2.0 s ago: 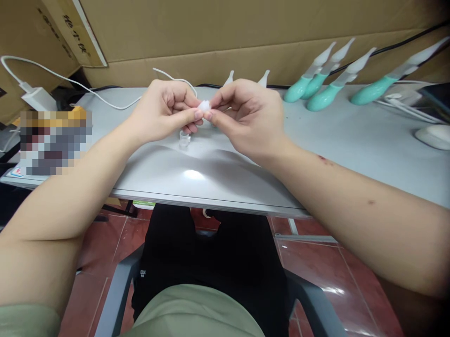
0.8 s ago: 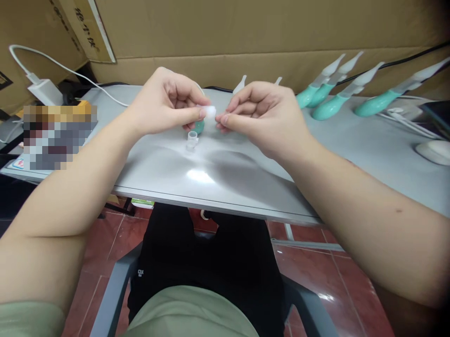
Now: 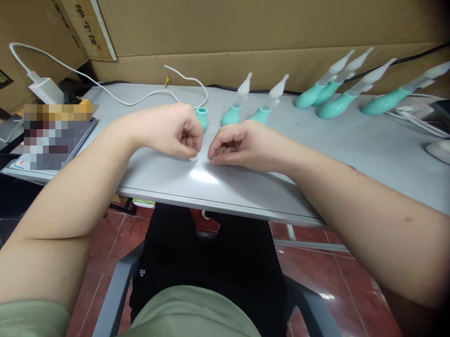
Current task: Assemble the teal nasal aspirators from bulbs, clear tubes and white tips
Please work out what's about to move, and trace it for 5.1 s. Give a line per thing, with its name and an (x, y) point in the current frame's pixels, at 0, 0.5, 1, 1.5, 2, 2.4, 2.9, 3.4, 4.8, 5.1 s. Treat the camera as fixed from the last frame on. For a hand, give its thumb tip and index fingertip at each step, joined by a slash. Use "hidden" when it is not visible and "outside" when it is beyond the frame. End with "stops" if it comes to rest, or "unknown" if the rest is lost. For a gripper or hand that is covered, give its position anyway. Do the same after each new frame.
white nozzle tip: (245, 85) (245, 85) (245, 85) (256, 82) (293, 84) (306, 87) (306, 90) hidden (303, 88) (285, 100)
teal bulb: (231, 116) (231, 116) (231, 116) (231, 116) (238, 104) (239, 104) (239, 105) (228, 91) (231, 130) (231, 130)
clear plastic tube: (240, 100) (240, 100) (240, 100) (245, 99) (256, 98) (263, 98) (262, 102) (274, 94) (262, 107) (252, 111)
left hand: (189, 156)/(191, 157) (189, 158)/(191, 157) (214, 143)/(203, 134) (239, 108)/(233, 105) (250, 111)/(241, 107) (260, 114)/(248, 108) (249, 119)/(238, 113) (247, 98)/(239, 96) (248, 108)/(266, 90) (262, 116)/(249, 112)
right hand: (204, 163)/(211, 160) (199, 166)/(211, 161) (228, 89)/(250, 66) (223, 90)/(255, 87) (267, 90)/(264, 97) (257, 68)/(280, 97) (246, 70)/(274, 94) (259, 68)/(290, 84) (255, 62)/(274, 85) (242, 81)/(259, 96)

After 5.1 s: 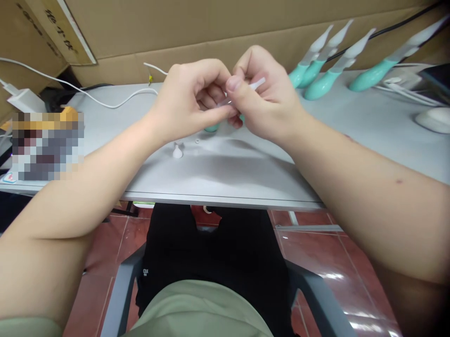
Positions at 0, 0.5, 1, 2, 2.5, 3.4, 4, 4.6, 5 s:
white nozzle tip: (255, 86) (245, 96) (252, 99) (218, 151) stops
clear plastic tube: (226, 101) (217, 106) (216, 103) (214, 98) (218, 102) (215, 97) stops
left hand: (240, 105)/(228, 103) (228, 116)/(207, 121) (228, 123)/(215, 130) (217, 112)/(223, 101) (225, 116)/(224, 104) (241, 114)/(222, 94) (232, 114)/(226, 97) (234, 120)/(220, 99) (239, 115)/(216, 97)
right hand: (211, 72)/(237, 85) (210, 97)/(239, 112) (218, 100)/(234, 123) (217, 162)/(222, 155) (214, 142)/(240, 132) (199, 101)/(226, 100) (212, 106)/(230, 102) (213, 103)/(224, 97) (214, 99)/(223, 98)

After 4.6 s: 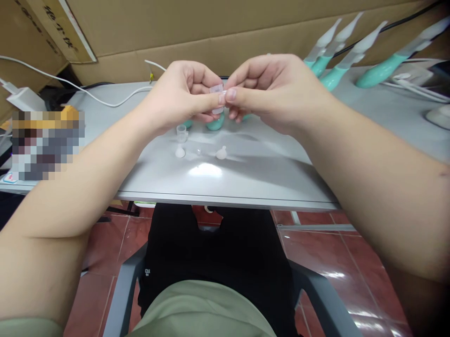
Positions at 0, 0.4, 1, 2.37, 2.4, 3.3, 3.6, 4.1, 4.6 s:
white nozzle tip: (221, 154) (221, 154) (221, 154) (221, 154) (221, 154) (221, 154) (224, 150) (242, 100) (231, 75)
clear plastic tube: (217, 96) (218, 95) (219, 96) (217, 128) (217, 129) (217, 137) stops
left hand: (239, 117)/(224, 96) (243, 113)/(220, 94) (231, 110)/(222, 93) (217, 137)/(219, 137) (216, 138)/(219, 138) (222, 138)/(237, 139) (219, 154)/(223, 159) (234, 102)/(230, 112) (228, 75)/(213, 88)
right hand: (216, 101)/(227, 94) (217, 96)/(227, 95) (220, 91)/(227, 92) (234, 148)/(234, 132) (234, 148)/(235, 133) (239, 124)/(240, 122) (230, 120)/(230, 121) (227, 53)/(236, 78) (223, 71)/(235, 73)

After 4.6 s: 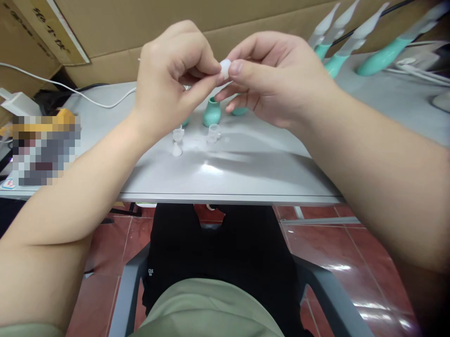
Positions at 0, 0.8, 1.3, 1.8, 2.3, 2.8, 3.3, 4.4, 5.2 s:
white nozzle tip: (225, 68) (223, 75) (222, 77) (223, 76) (222, 78) (220, 73) (219, 78) (219, 76) (222, 75)
left hand: (223, 69)/(207, 83) (299, 132)/(376, 20) (261, 123)/(252, 94) unknown
right hand: (216, 64)/(229, 67) (201, 86)/(238, 79) (208, 81)/(239, 78) (205, 76)/(241, 77) (209, 74)/(241, 78) (199, 70)/(227, 79) (197, 71)/(228, 84) (194, 58)/(222, 84) (205, 56)/(236, 79)

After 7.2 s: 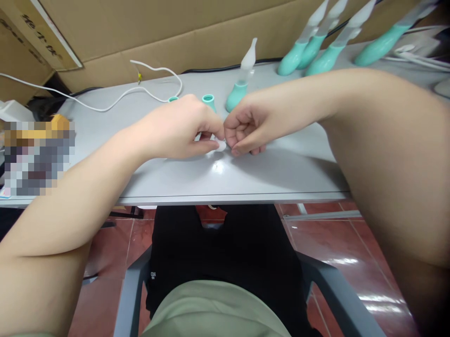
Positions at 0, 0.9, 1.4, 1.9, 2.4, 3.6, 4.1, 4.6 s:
left hand: (208, 142)/(214, 149) (209, 143)/(214, 146) (219, 123)/(217, 131) (249, 160)/(220, 138) (188, 81)/(186, 92) (171, 131)/(174, 132) unknown
right hand: (231, 160)/(234, 145) (230, 150)/(231, 151) (228, 149)/(231, 145) (220, 123)/(237, 112) (196, 121)/(201, 127) (197, 136)/(193, 149) (200, 134)/(197, 148) (200, 135)/(197, 144)

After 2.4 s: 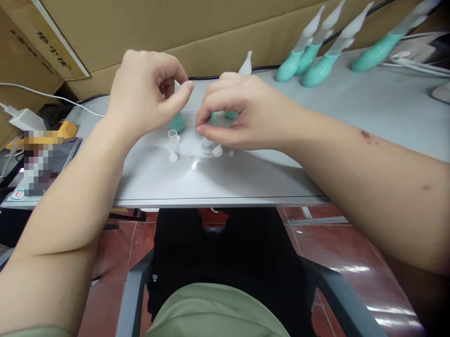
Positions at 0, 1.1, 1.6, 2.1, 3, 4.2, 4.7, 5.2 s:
clear plastic tube: (173, 139) (173, 139) (173, 138) (172, 137) (174, 136) (187, 111) (191, 104) (192, 100)
left hand: (188, 91)/(186, 100) (171, 137)/(175, 137) unknown
right hand: (196, 128)/(200, 132) (197, 141)/(193, 154) (200, 139)/(197, 152) (199, 140)/(197, 149) (193, 141)/(193, 155) (195, 111)/(194, 107) (187, 112)/(195, 104) (195, 111)/(202, 97)

